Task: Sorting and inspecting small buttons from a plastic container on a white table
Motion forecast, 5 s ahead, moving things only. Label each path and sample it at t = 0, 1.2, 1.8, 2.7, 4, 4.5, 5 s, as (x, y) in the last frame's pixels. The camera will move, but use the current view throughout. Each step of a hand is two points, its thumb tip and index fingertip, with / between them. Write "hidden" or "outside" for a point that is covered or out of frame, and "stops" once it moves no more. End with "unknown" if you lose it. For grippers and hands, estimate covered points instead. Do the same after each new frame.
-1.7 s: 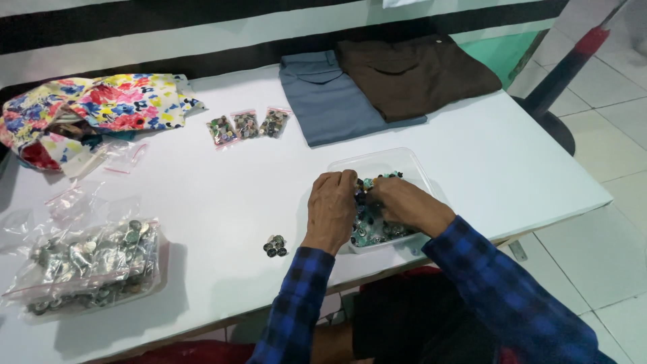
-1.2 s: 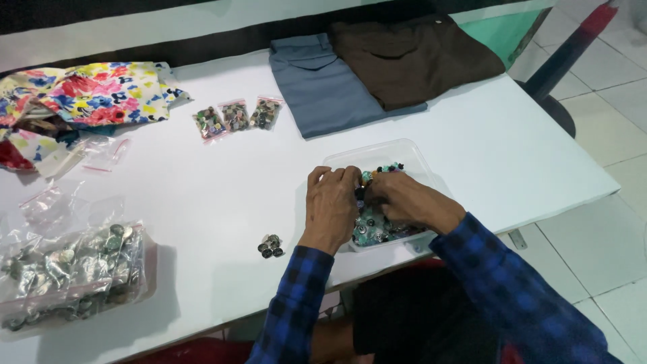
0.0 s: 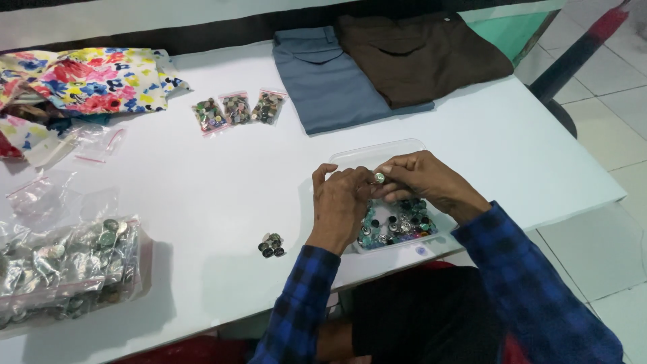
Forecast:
round silver button: (379, 178) hidden (262, 263) hidden hidden hidden hidden
left hand: (370, 191)/(374, 184) (352, 182)/(365, 170) (261, 267)/(259, 263) (262, 268)/(259, 249) (262, 273)/(259, 250) (261, 269)/(257, 248) (257, 269)/(256, 249)
right hand: (379, 170)/(372, 179) (371, 178)/(360, 174) (275, 266)/(265, 266) (265, 271)/(258, 239) (266, 273)/(261, 240) (269, 266)/(261, 239) (266, 267)/(259, 238)

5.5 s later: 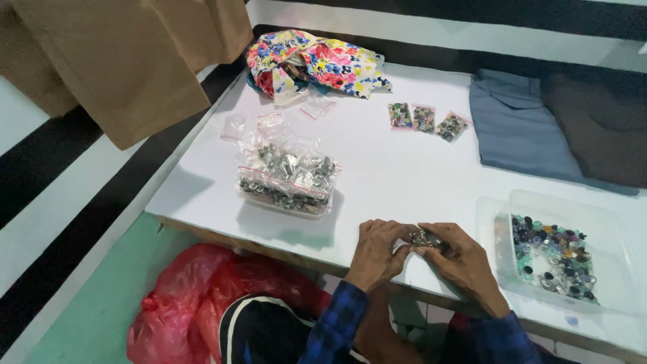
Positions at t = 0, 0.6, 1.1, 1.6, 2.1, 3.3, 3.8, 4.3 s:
small clear zip bag: (321, 106) (321, 106) (321, 106) (332, 117) (344, 130) (386, 180) (391, 171) (404, 186)
small clear zip bag: (313, 108) (313, 108) (313, 108) (326, 117) (340, 127) (370, 161) stops
left hand: (409, 249)/(416, 235) (374, 207)/(384, 194) (360, 178)/(352, 160) (348, 177)/(342, 157) (364, 184)/(361, 161) (381, 185)/(376, 179) (382, 175)/(370, 163) (403, 178)/(397, 177)
right hand: (419, 252)/(422, 225) (401, 210)/(407, 194) (342, 138)/(336, 119) (297, 125)/(296, 114) (334, 153)/(331, 145) (391, 195)/(392, 190) (408, 179)/(404, 167) (428, 178)/(418, 168)

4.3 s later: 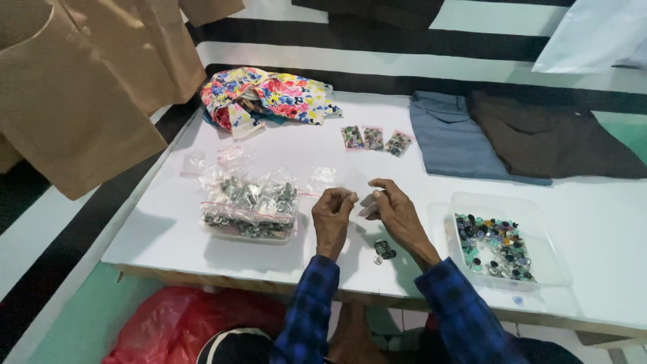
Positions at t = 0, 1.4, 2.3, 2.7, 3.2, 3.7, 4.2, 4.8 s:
small clear zip bag: (361, 200) (394, 208) (377, 243) (405, 240) (405, 253) (389, 261) (384, 259) (379, 258)
left hand: (357, 193)/(353, 193) (387, 223)/(388, 218) (369, 239)/(370, 238) (386, 256)/(398, 232) (381, 260)/(405, 251) (374, 266)/(378, 264) (355, 268)/(372, 270) (374, 277)/(376, 267)
right hand: (378, 191)/(369, 183) (390, 228)/(381, 217) (399, 256)/(376, 235) (429, 256)/(392, 232) (428, 253)/(418, 258) (418, 272)/(396, 265) (405, 268)/(400, 263) (407, 271)/(385, 260)

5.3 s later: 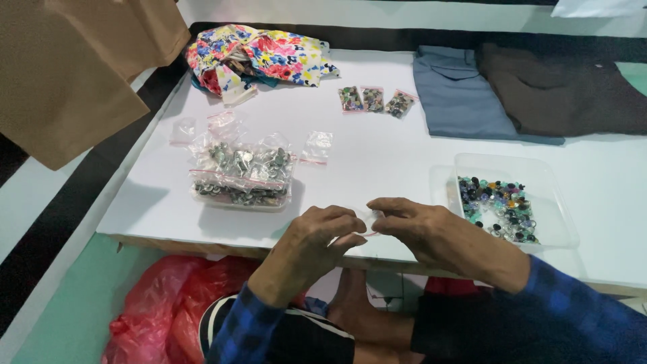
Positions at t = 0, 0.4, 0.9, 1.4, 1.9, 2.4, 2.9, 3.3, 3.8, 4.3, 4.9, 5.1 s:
small clear zip bag: (368, 224) (353, 211) (349, 207) (354, 198) (359, 199) (352, 198) (351, 199) (352, 200) (353, 200) (353, 202) (350, 198) (354, 197)
left hand: (363, 233)/(360, 242) (352, 228)/(354, 223) (347, 223)/(347, 215) (352, 211)/(350, 200) (355, 212)/(357, 203) (343, 210)/(348, 199) (344, 212)/(347, 201) (344, 212)/(347, 201) (345, 211)/(348, 202) (350, 211)/(350, 201) (341, 211)/(344, 201) (346, 208)/(350, 199)
right hand: (389, 229)/(371, 231) (399, 213)/(391, 208) (388, 222)/(385, 217) (398, 205)/(397, 199) (377, 198)/(373, 195) (391, 198)/(385, 194) (388, 210)/(384, 201) (391, 211)/(383, 206) (381, 193)/(375, 189) (364, 199)/(353, 186) (388, 215)/(374, 208) (392, 214)/(377, 208)

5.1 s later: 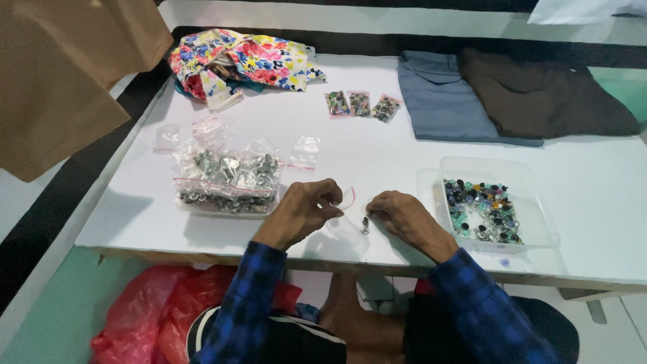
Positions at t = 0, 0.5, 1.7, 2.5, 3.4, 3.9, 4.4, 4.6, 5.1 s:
small bunch of dark metallic buttons: (365, 224) (365, 224) (360, 230) (366, 228) hidden hidden (339, 199) (341, 200) (342, 215)
right hand: (382, 218)/(367, 213) (358, 200)/(350, 195) (368, 234)/(357, 222) (367, 234)/(362, 225) (369, 233)/(364, 227) (346, 197)/(342, 188) (348, 195)/(338, 184) (350, 198)/(339, 185) (357, 198)/(339, 185)

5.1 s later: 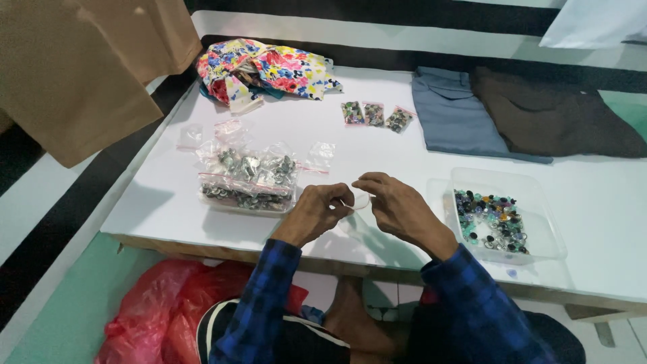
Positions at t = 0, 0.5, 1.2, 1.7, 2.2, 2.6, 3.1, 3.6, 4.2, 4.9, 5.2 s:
small clear zip bag: (357, 205) (361, 213) (354, 213) (321, 192) (272, 167) (258, 161) (253, 167) (248, 166) (259, 164) stops
small bunch of dark metallic buttons: (361, 213) (362, 226) (348, 225) (319, 206) (273, 164) (247, 150) (246, 159) (246, 158) hidden hidden hidden
left hand: (346, 212)/(350, 207) (346, 210)/(351, 189) (345, 200)/(347, 189) (293, 189)/(291, 188) (245, 194)/(248, 193) (245, 181)/(244, 187) (244, 177)/(244, 189) (251, 178)/(247, 191) (329, 186)/(324, 181) (460, 211)/(475, 196) (455, 220)/(463, 218)
right hand: (373, 200)/(356, 188) (367, 199)/(361, 196) (355, 207)/(353, 196) (330, 195)/(329, 190) (277, 166)/(272, 145) (248, 146)/(245, 129) (250, 157)/(245, 149) (254, 160)/(250, 153) (342, 146)/(342, 140) (477, 226)/(467, 199) (506, 206)/(497, 198)

